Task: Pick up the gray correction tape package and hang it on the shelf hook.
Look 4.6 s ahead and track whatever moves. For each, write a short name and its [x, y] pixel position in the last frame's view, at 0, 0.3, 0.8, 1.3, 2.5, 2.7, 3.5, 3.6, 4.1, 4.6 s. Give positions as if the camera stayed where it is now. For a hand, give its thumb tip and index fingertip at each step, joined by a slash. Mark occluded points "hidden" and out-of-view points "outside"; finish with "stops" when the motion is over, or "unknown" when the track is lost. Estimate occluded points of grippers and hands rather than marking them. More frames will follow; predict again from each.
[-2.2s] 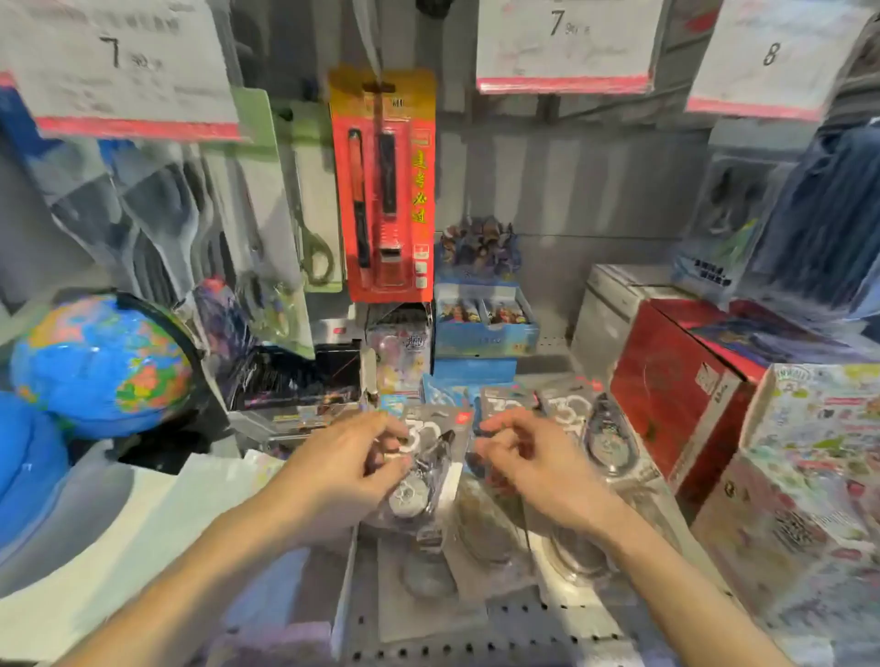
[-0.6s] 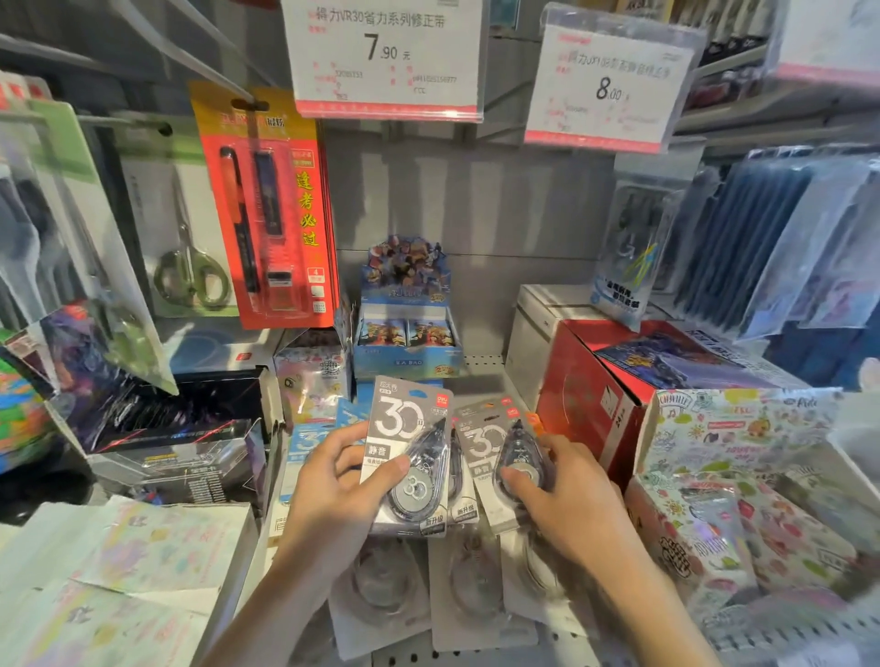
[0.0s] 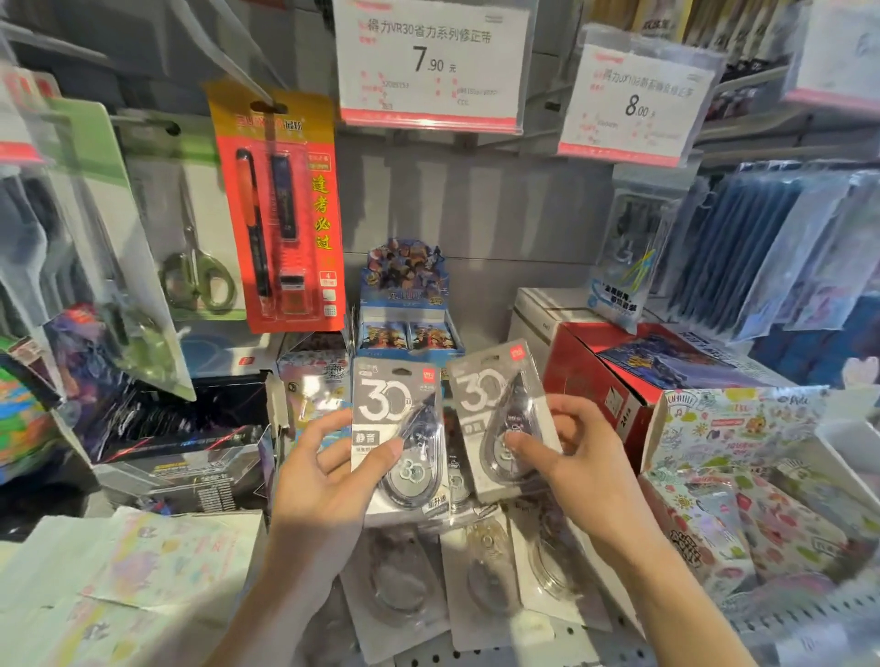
gray correction tape package: [399, 440] [402, 387] [661, 333] [770, 272] [856, 114] [811, 136] [699, 186] [694, 189] [714, 237] [736, 273]
gray correction tape package: [503, 421] [506, 380] [797, 323] outside [863, 215] [847, 216] [655, 210] [638, 207] [655, 210] hidden
white 6.00 price tag: hidden hidden [863, 55] [863, 55] [875, 7] [845, 28] [768, 72] stops
left hand: [405, 450]/[366, 415] [398, 408]/[363, 353] [665, 369]/[603, 300] [755, 287]/[758, 212] [861, 152]/[843, 15] [834, 171]/[767, 46] [714, 204]/[659, 118] [694, 209]/[662, 128] [690, 254]/[678, 185] [716, 285]/[699, 235]
right hand: [508, 435]/[535, 404] [511, 403]/[529, 366] [802, 349]/[783, 303] outside/[873, 290] [800, 250]/[820, 197] [790, 247]/[810, 194] [644, 223]/[661, 187] [628, 221]/[647, 187] [689, 265]/[680, 275] [781, 301]/[738, 258]

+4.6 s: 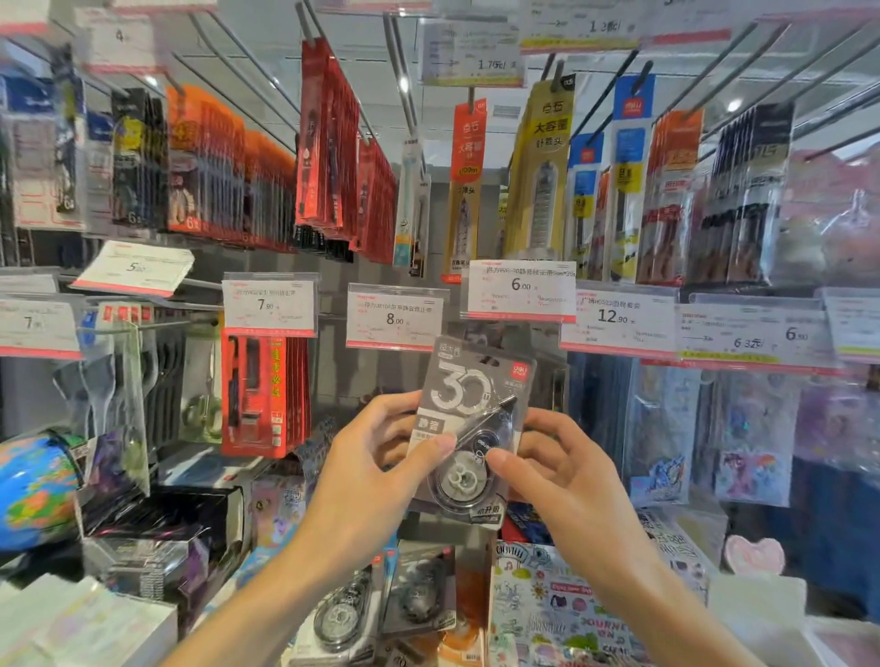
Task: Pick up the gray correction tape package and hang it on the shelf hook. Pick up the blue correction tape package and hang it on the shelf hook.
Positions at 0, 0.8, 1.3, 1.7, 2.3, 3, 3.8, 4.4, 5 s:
gray correction tape package: [467, 430] [519, 406] [499, 393] [499, 395] [485, 375] [486, 365] stops
left hand: [450, 439]/[437, 401] [477, 274]/[471, 257] [465, 285]/[467, 267] [451, 410]/[451, 385] [458, 385]/[447, 345] [437, 399]/[443, 384] [273, 581]/[282, 570] [221, 542]/[226, 533] [341, 563]/[352, 533]
right hand: [494, 456]/[503, 419] [554, 433]/[563, 383] [527, 407]/[541, 365] [527, 402]/[554, 349] [505, 385]/[514, 347] [544, 399]/[542, 391] [567, 621]/[549, 627] [382, 571]/[373, 567] [357, 613]/[367, 608]

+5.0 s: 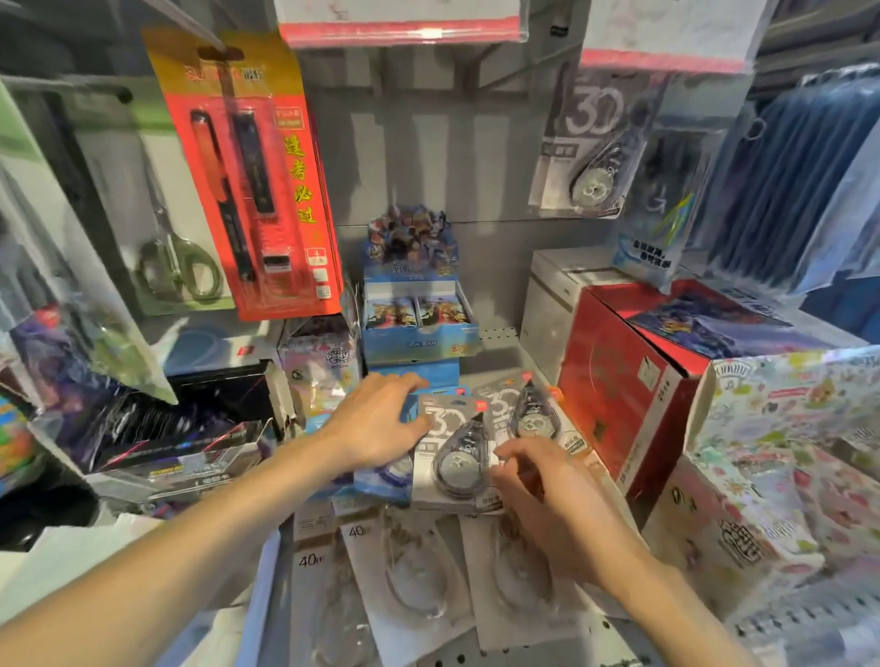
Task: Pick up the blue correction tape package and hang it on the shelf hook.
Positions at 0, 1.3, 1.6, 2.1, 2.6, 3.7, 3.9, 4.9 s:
gray correction tape package: [455, 451] [413, 397] [413, 403] [408, 393] [359, 335] outside hidden hidden
gray correction tape package: [531, 418] [531, 418] [516, 417] [528, 391] [539, 374] outside hidden hidden
left hand: [434, 415]/[422, 381] [409, 418]/[397, 379] [410, 422]/[395, 387] [403, 416]/[384, 376] [351, 397]/[339, 319] outside outside outside
right hand: [494, 461]/[495, 453] [507, 394]/[493, 391] [515, 416]/[540, 398] [522, 395]/[550, 364] [563, 383]/[573, 331] outside outside [852, 159]/outside

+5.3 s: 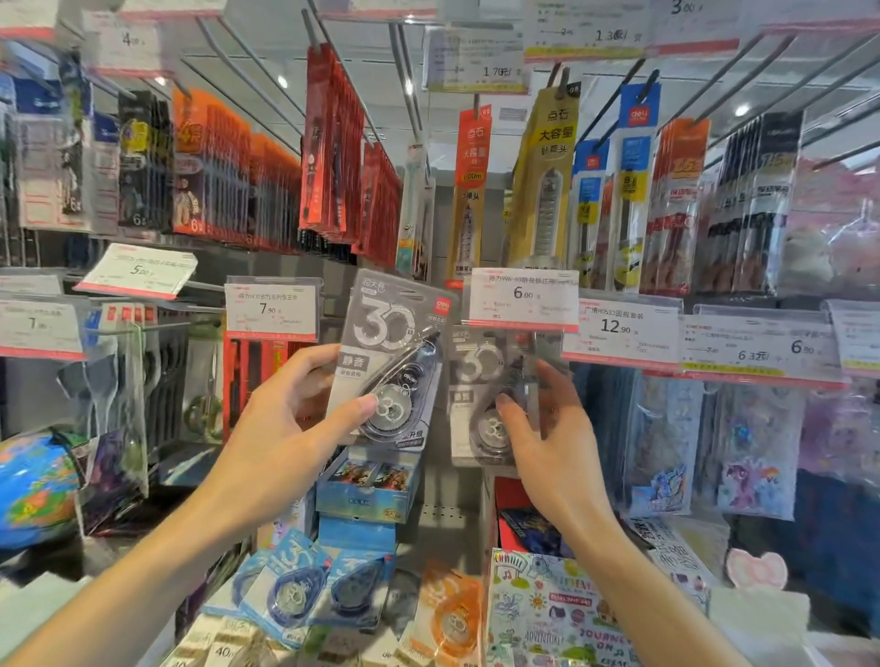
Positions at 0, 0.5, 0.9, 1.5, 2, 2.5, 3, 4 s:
gray correction tape package: [392, 359] [388, 369] [408, 394] [463, 435] [524, 449] [504, 411] [500, 410] [482, 383]
gray correction tape package: [494, 396] [487, 385] [465, 375] stops
left hand: [376, 405]/[369, 352] [373, 409]/[361, 363] [395, 437]/[384, 394] [436, 471]/[435, 418] [469, 332]/[474, 284] [469, 301]/[472, 288] [452, 335]/[459, 315] [457, 397]/[458, 355]
right hand: [505, 397]/[533, 361] [495, 384]/[514, 373] [532, 421]/[522, 423] [487, 456]/[495, 417] [550, 469]/[557, 422] [528, 432]/[541, 384] [519, 417]/[541, 374] [495, 390]/[517, 352]

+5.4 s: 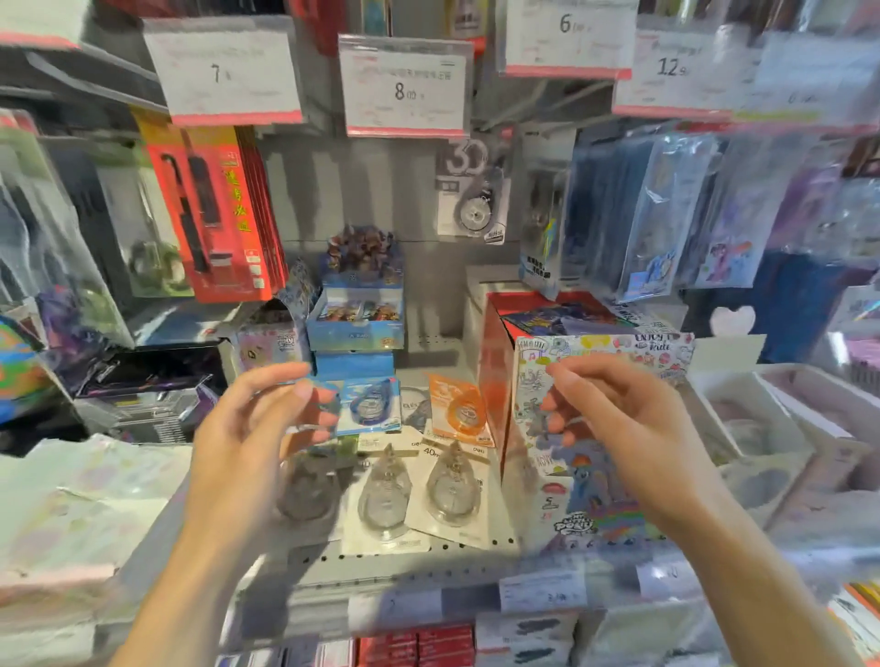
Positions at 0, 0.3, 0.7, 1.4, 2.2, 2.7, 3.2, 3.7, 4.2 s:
blue correction tape package: [307, 412] [307, 412] [307, 412] [318, 410] [321, 410] [304, 375] [257, 318] [321, 291] [480, 207]
blue correction tape package: [366, 406] [366, 406] [366, 406] [363, 403] [367, 393] [369, 368] [360, 335] [472, 292] [651, 253]
left hand: [298, 388]/[306, 374] [181, 382]/[187, 370] [264, 403]/[266, 387] [313, 396]/[295, 360] [319, 409]/[306, 370] [308, 388]/[301, 324] [261, 339]/[235, 266] [326, 313]/[296, 241] [473, 229]/[460, 130]
right hand: [561, 372]/[549, 376] [438, 358]/[428, 362] [386, 382]/[375, 385] [362, 398]/[383, 405] [367, 399]/[389, 371] [372, 383]/[393, 357] [379, 360]/[397, 327] [490, 322]/[505, 282] [623, 291]/[654, 239]

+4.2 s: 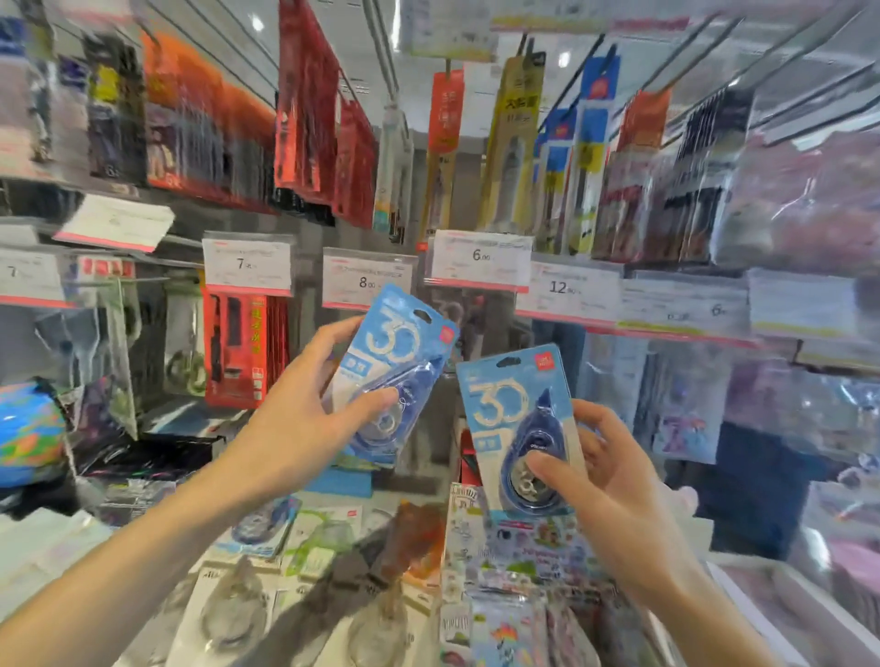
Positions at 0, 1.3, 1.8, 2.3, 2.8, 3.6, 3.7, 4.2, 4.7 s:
blue correction tape package: [390, 377] [369, 304] [363, 319] [363, 323] [413, 369] [483, 379] [485, 378] [466, 351] [465, 356]
blue correction tape package: [523, 433] [461, 359] [459, 353] [446, 342] [430, 336] [430, 336] [430, 336] hidden hidden
left hand: [392, 390]/[380, 322] [370, 324]/[355, 248] [367, 334]/[343, 281] [366, 341]/[339, 313] [402, 376]/[389, 350] [423, 297]/[420, 255] [428, 287]/[429, 252] [427, 261]/[434, 249] [419, 322]/[424, 292]
right hand: [529, 457]/[547, 416] [475, 366]/[492, 339] [474, 355]/[486, 333] [461, 347]/[464, 355] [480, 385]/[478, 374] [503, 398]/[514, 364] [503, 398]/[517, 364] [492, 377]/[500, 337] [485, 370]/[513, 320]

